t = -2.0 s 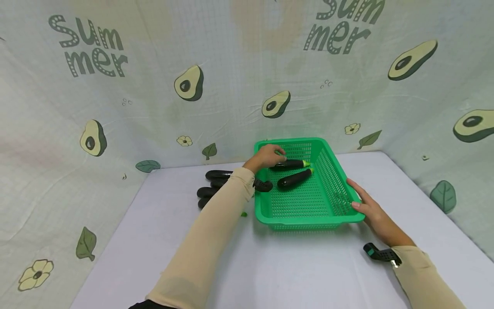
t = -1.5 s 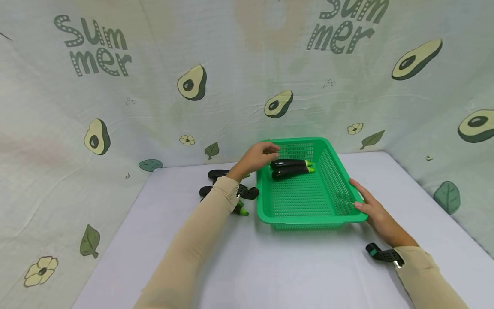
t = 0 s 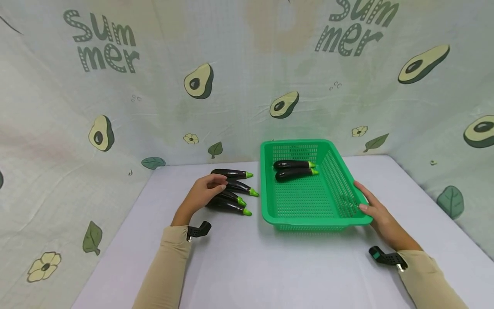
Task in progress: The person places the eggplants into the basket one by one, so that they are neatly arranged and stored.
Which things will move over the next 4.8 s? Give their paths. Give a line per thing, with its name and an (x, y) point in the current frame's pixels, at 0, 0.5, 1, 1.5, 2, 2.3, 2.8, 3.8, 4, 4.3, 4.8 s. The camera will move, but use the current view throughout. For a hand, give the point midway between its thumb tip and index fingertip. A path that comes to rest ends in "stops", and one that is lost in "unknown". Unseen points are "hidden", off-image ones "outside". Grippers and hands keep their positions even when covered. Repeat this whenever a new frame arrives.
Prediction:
left hand: (226, 184) (211, 185) (209, 194) (210, 200) (211, 205) (213, 206) (220, 208) (224, 211) (222, 210) (220, 209) (217, 207)

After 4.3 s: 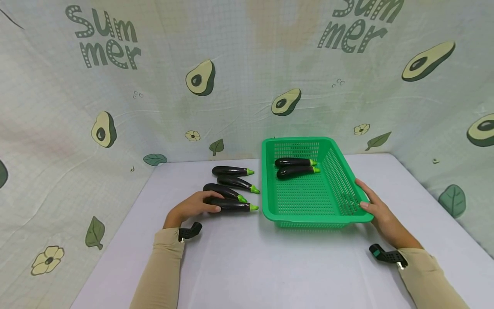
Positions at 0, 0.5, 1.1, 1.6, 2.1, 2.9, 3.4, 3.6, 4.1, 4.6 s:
dark purple eggplant: (231, 205) (229, 203) (226, 197) (230, 189) (235, 185) (252, 171) (265, 164) (272, 162) (285, 161) (292, 163)
left hand: (221, 206) (218, 204) (217, 200) (220, 195) (227, 192) (242, 178) (255, 168) (262, 167) (274, 163) (281, 163)

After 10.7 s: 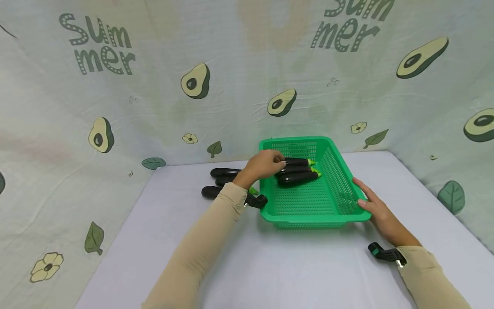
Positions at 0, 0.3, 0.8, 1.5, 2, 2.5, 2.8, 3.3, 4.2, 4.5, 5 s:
left hand: (287, 162) (272, 161) (242, 171) (218, 174) (204, 181) (209, 188) (210, 190) (214, 191) (216, 196) (215, 194) (212, 188)

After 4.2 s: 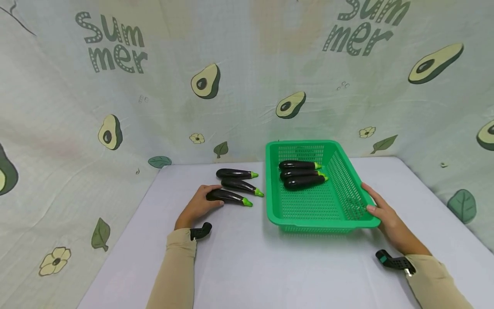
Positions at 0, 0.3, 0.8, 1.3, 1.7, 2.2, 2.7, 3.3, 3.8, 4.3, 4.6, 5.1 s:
dark purple eggplant: (228, 197) (227, 193) (224, 184) (225, 183) (227, 183) (228, 181) (232, 179) (240, 179) (248, 177) (253, 175) (262, 173) (266, 167)
left hand: (222, 196) (221, 195) (219, 188) (221, 186) (222, 184) (224, 182) (226, 181) (235, 182) (242, 179) (250, 177) (256, 177) (260, 172)

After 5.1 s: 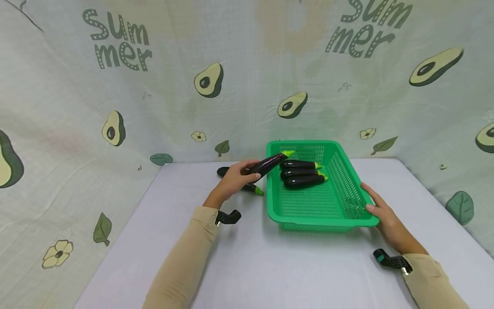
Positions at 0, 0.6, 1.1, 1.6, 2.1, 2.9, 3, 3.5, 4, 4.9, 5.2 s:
dark purple eggplant: (268, 165) (278, 162) (293, 162) (303, 164) (312, 170) (313, 173) (312, 174) (309, 178) (309, 184) stops
left hand: (261, 170) (271, 166) (285, 166) (296, 167) (303, 172) (308, 173) (307, 174) (306, 179) (308, 182) (306, 187) (306, 187)

